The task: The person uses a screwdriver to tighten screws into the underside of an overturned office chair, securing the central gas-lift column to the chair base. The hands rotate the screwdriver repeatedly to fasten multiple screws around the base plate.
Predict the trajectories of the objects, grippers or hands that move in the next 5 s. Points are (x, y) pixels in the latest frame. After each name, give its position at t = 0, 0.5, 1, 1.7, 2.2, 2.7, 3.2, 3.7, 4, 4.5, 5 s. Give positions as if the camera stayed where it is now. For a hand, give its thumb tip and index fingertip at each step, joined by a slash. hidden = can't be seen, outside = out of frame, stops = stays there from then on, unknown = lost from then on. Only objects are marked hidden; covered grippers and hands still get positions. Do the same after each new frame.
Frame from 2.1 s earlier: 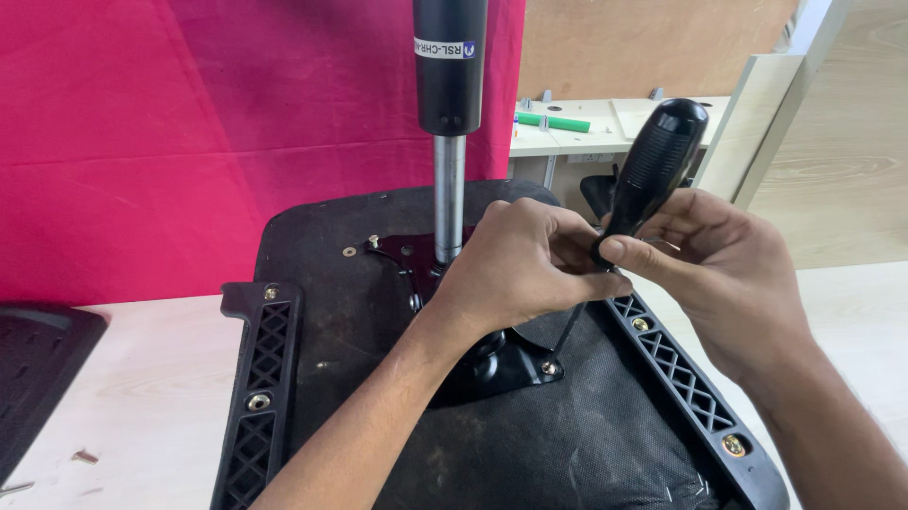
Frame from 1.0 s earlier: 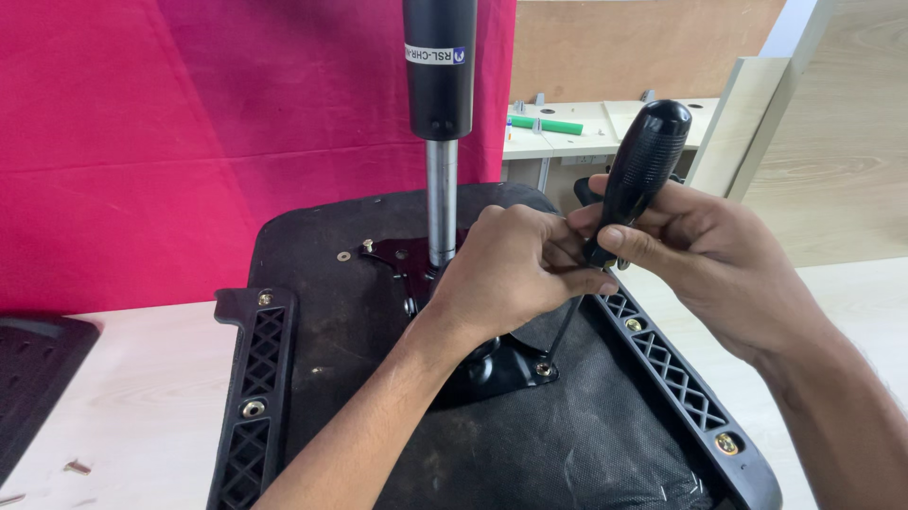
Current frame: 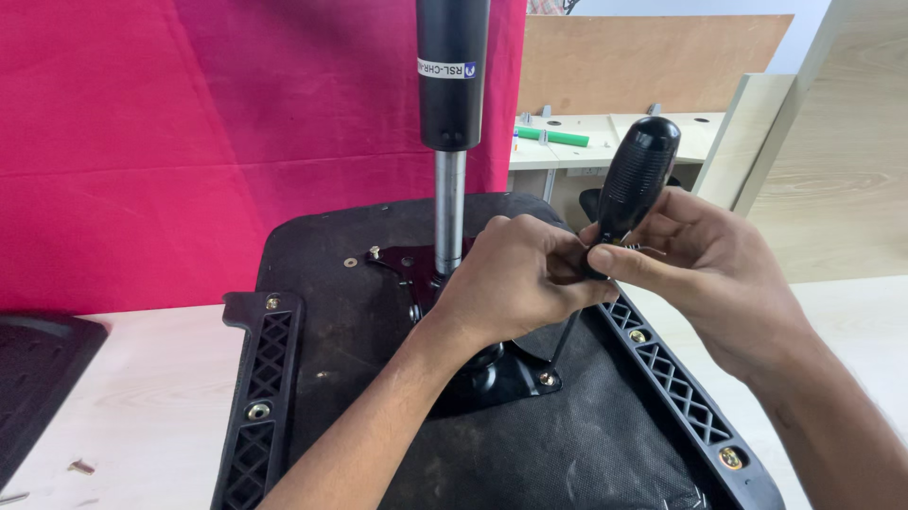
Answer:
black-handled screwdriver: (611, 231) (616, 245) (615, 240) (619, 236) (620, 241) (625, 243) (623, 242) (626, 242) (603, 234) (501, 225) (436, 236)
left hand: (613, 297)/(594, 291) (622, 310)/(575, 309) (607, 313)/(587, 296) (608, 313)/(581, 303) (613, 315)/(584, 307) (611, 314)/(600, 297) (619, 312)/(607, 294) (616, 318)/(595, 304) (593, 293)/(568, 287) (473, 326)/(471, 309) (432, 371)/(445, 360)
right hand: (600, 262)/(600, 224) (599, 168)/(631, 201) (586, 154)/(605, 190) (612, 148)/(638, 197) (615, 145)/(620, 189) (680, 127)/(669, 205) (674, 111)/(636, 180) (686, 119)/(642, 181) (587, 187)/(579, 194) (482, 212)/(477, 231) (411, 230)/(401, 195)

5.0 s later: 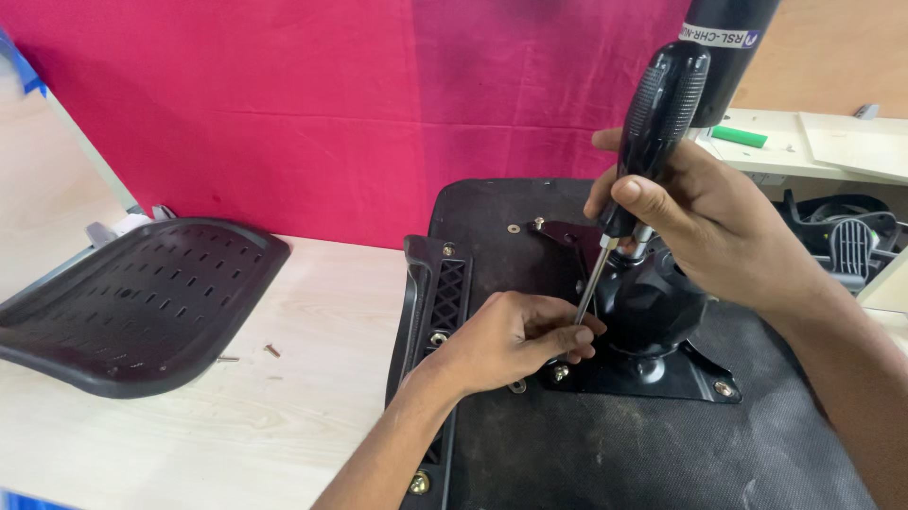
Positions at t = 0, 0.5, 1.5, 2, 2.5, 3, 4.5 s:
black-handled screwdriver: (627, 198) (600, 199) stops
left hand: (587, 336)/(594, 330) (569, 330)/(576, 324) (564, 334)/(567, 316) (570, 313)/(573, 288) (576, 308)/(576, 290) (569, 302)/(574, 289) (567, 305)/(569, 293)
right hand: (619, 182)/(598, 151) (598, 185)/(574, 146) (600, 242)/(579, 210) (603, 231)/(577, 215) (609, 227)/(582, 213) (614, 221)/(578, 197) (609, 223)/(571, 196)

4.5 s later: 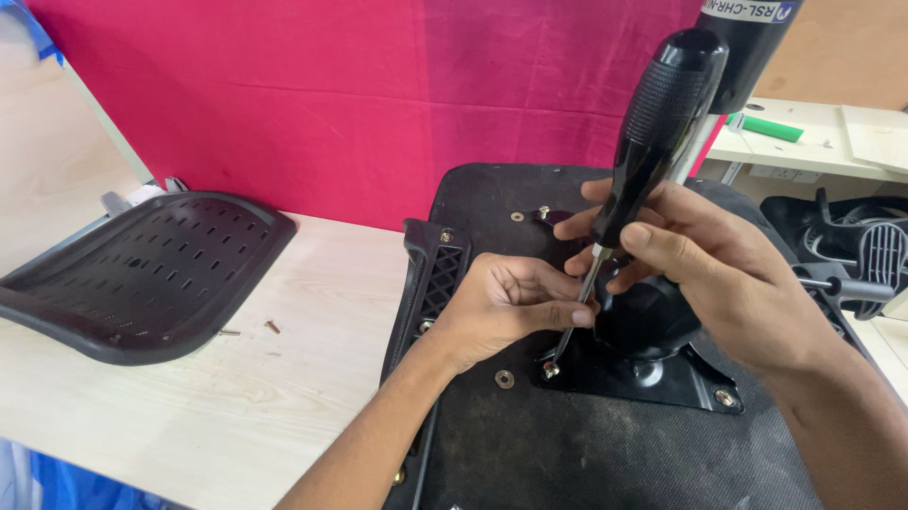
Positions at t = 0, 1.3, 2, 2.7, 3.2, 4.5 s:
right hand: (630, 227)/(589, 196) (617, 241)/(584, 207) (620, 243)/(591, 211) (623, 242)/(593, 214) (631, 233)/(594, 206) (621, 244)/(593, 215)

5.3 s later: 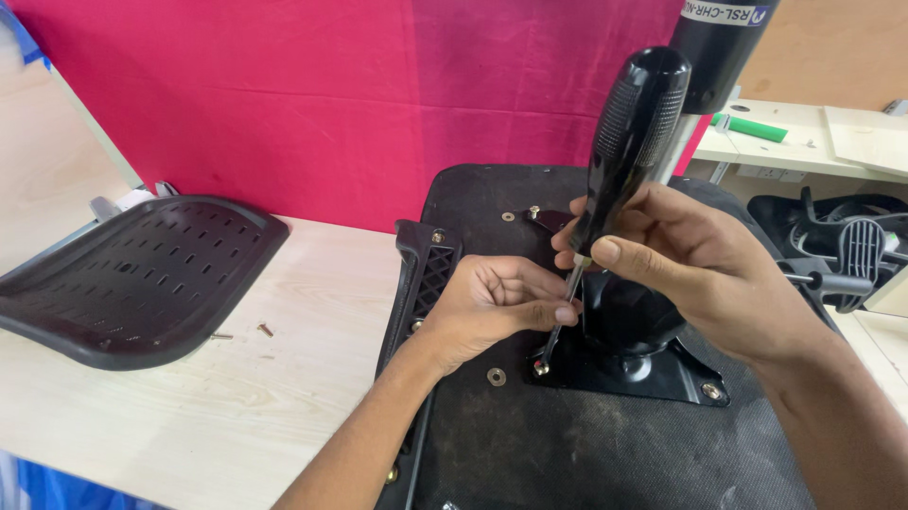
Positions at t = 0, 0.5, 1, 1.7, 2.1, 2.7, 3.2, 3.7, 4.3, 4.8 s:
left hand: (563, 311)/(566, 295) (231, 392)/(231, 387) (204, 458)/(200, 459) (487, 497)/(470, 475) (575, 318)/(569, 299) (570, 316)/(572, 304) (570, 325)/(567, 312) stops
right hand: (604, 243)/(577, 216) (605, 236)/(582, 202) (620, 224)/(584, 208) (594, 243)/(589, 213) (603, 228)/(583, 202) (615, 220)/(578, 194) (606, 229)/(580, 209) (599, 239)/(581, 211) (604, 231)/(577, 219) (600, 232)/(575, 211)

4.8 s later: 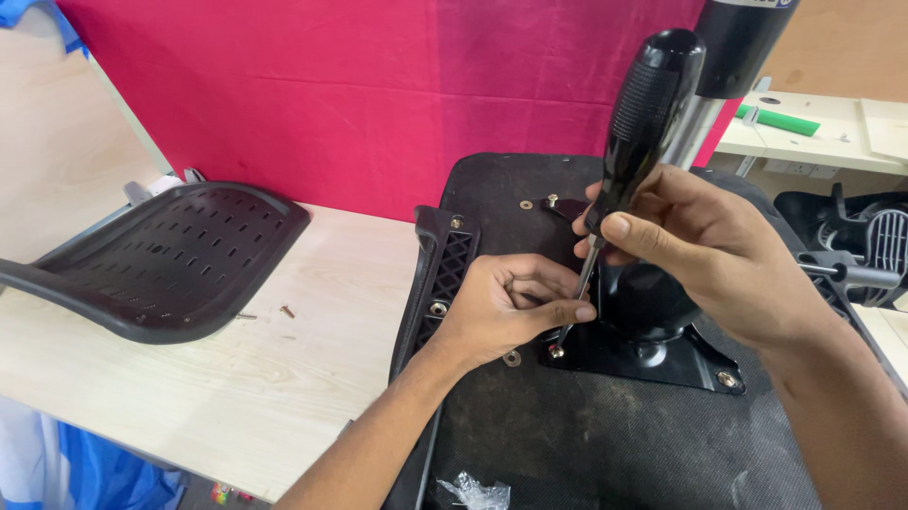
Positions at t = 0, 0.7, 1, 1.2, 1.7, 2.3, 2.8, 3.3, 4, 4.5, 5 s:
right hand: (618, 215)/(593, 196) (622, 221)/(603, 202) (618, 225)/(594, 201) (613, 229)/(597, 200) (621, 217)/(591, 187) (621, 231)/(595, 195) stops

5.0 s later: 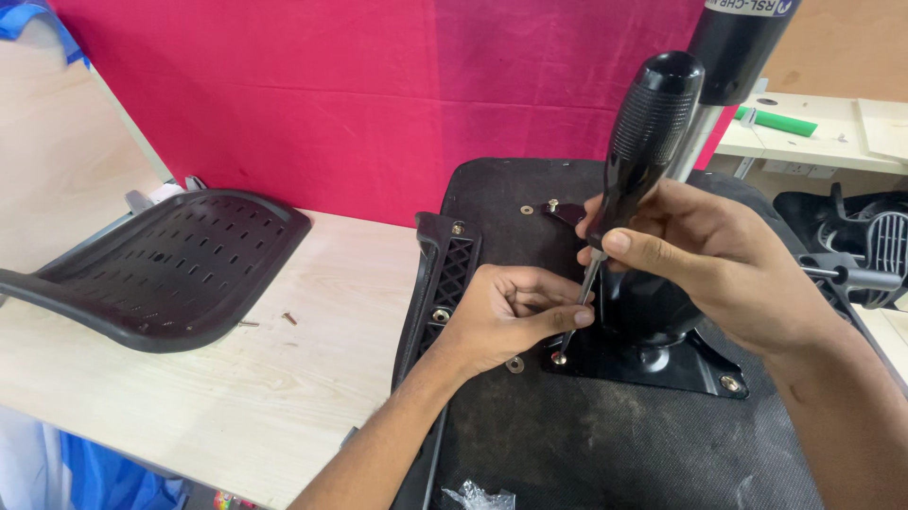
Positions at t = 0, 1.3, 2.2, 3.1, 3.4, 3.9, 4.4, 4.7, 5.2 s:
black-handled screwdriver: (617, 207) (613, 211) (612, 210) (608, 207) (599, 211) (598, 212) (600, 212) (603, 210) (609, 210)

